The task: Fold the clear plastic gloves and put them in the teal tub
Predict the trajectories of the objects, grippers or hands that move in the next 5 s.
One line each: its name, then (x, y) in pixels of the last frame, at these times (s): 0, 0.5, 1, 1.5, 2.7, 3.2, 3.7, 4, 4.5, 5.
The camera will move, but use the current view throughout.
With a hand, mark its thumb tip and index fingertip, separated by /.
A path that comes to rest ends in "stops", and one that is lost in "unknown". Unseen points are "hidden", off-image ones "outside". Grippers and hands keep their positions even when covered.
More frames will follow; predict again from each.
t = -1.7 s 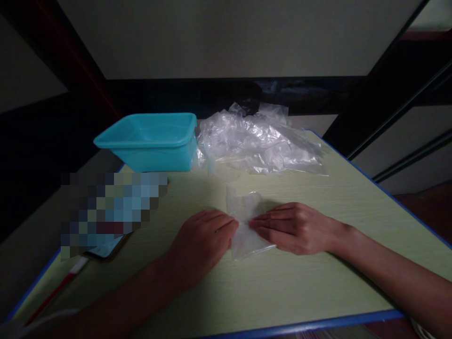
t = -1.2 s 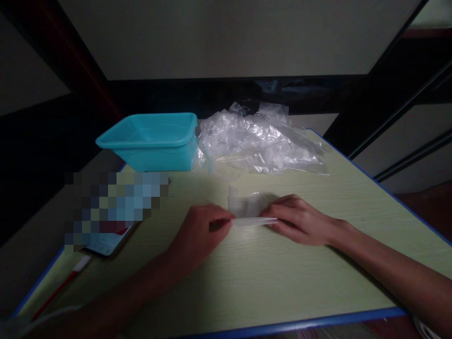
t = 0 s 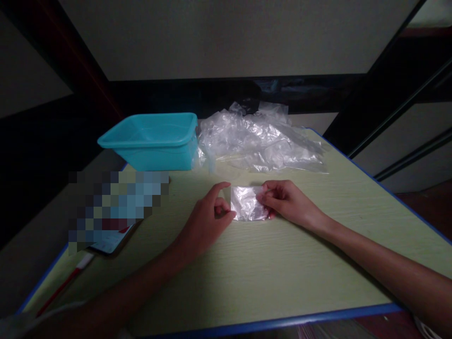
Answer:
left hand: (233, 213)/(233, 188) (232, 208)/(232, 180) (231, 206)/(232, 183) (251, 225)/(247, 193) unknown
right hand: (251, 201)/(261, 203) (255, 197)/(260, 186) (266, 195)/(262, 196) (248, 227)/(244, 191) (281, 225)/(276, 218) (278, 235)/(268, 231) (276, 232)/(267, 229) (276, 226)/(263, 214) (269, 226)/(255, 208) (267, 249)/(249, 198)

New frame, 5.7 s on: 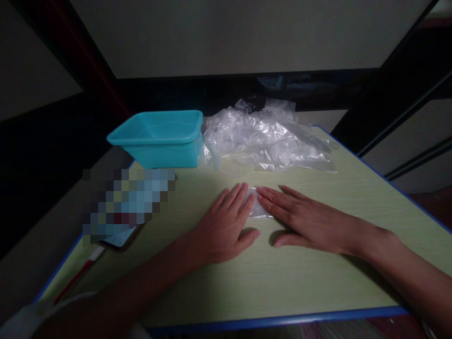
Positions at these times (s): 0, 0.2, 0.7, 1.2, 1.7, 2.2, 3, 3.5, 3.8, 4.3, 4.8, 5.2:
clear plastic glove: (256, 204) (256, 204) (254, 202) (253, 201) (251, 198) (259, 199) (253, 198) (260, 195) (261, 195) (261, 187) (226, 129) (171, 112)
left hand: (256, 233)/(254, 198) (256, 233)/(252, 192) (257, 231)/(251, 189) (257, 231)/(250, 191) (247, 210)/(251, 194) (251, 204)/(247, 206) (250, 201)/(245, 202) (218, 185)/(222, 176) (196, 167)/(187, 136) (193, 168)/(188, 141) (187, 172)/(188, 146) (183, 175)/(187, 150)
right hand: (270, 245)/(255, 199) (268, 228)/(258, 204) (261, 218)/(258, 216) (260, 211)/(253, 207) (266, 203)/(258, 203) (269, 191)/(271, 188) (261, 202)/(250, 188) (266, 195)/(256, 185) (269, 197)/(260, 187) (265, 189)/(258, 178) (229, 129)/(222, 120) (180, 111)/(163, 103)

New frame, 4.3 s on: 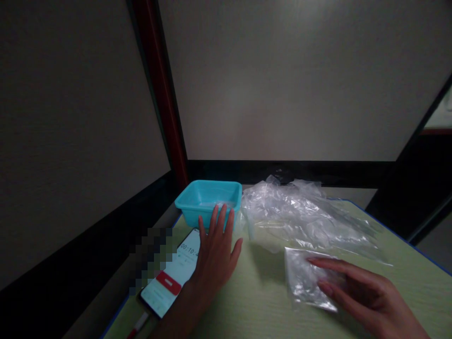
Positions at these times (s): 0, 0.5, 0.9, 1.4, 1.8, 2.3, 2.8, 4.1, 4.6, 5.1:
clear plastic glove: (309, 278) (273, 216) (224, 188) (209, 201) (204, 207) (204, 211) stops
left hand: (234, 235)/(234, 211) (230, 240)/(235, 217) (228, 243)/(234, 221) (229, 248)/(235, 224) stops
right hand: (314, 282)/(303, 264) (279, 219)/(270, 208) (234, 191)/(223, 184) (220, 197)/(210, 203) (196, 213)/(195, 211) (194, 217)/(194, 213) (197, 215)/(196, 210) (196, 219)/(196, 214) (194, 217)/(193, 213) unknown

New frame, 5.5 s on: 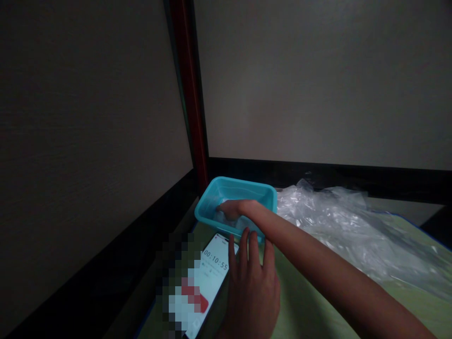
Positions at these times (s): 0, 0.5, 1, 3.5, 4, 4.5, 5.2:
left hand: (265, 265)/(268, 240) (265, 264)/(269, 235) (266, 257)/(266, 231) (268, 255)/(265, 225) (268, 255)/(267, 226) (269, 257)/(270, 226) (319, 328)/(352, 303)
right hand: (219, 223)/(218, 217) (217, 210)/(215, 204) (238, 201)/(224, 193) unknown

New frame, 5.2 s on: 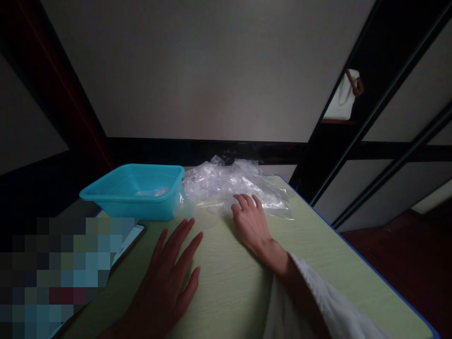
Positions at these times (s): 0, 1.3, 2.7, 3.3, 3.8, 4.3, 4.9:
clear plastic glove: (244, 194) (226, 249) (215, 232) (218, 250) (212, 280) (208, 277) (211, 278)
left hand: (192, 262)/(206, 234) (207, 269)/(202, 231) unknown
right hand: (237, 211)/(232, 210) (228, 240)/(234, 245) (238, 236)/(233, 234) (250, 216)/(234, 221) (238, 243)/(221, 219) (249, 290)/(224, 238) (231, 285)/(213, 234)

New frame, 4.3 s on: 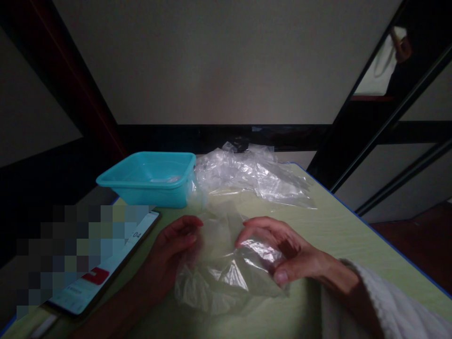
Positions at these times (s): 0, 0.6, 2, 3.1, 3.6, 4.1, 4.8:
clear plastic glove: (227, 266) (230, 267) (232, 258) (226, 277) (224, 266) (227, 255) (236, 266)
left hand: (199, 234)/(198, 223) (207, 232)/(201, 204) (192, 223)/(190, 208) (205, 226)/(212, 228) (196, 219)/(192, 209) (182, 209)/(169, 198) (224, 282)/(240, 257)
right hand: (276, 283)/(245, 226) (252, 275)/(229, 222) (252, 250)/(239, 200) (253, 282)/(228, 220) (251, 264)/(231, 210) (251, 243)/(241, 205) (248, 248)/(238, 208)

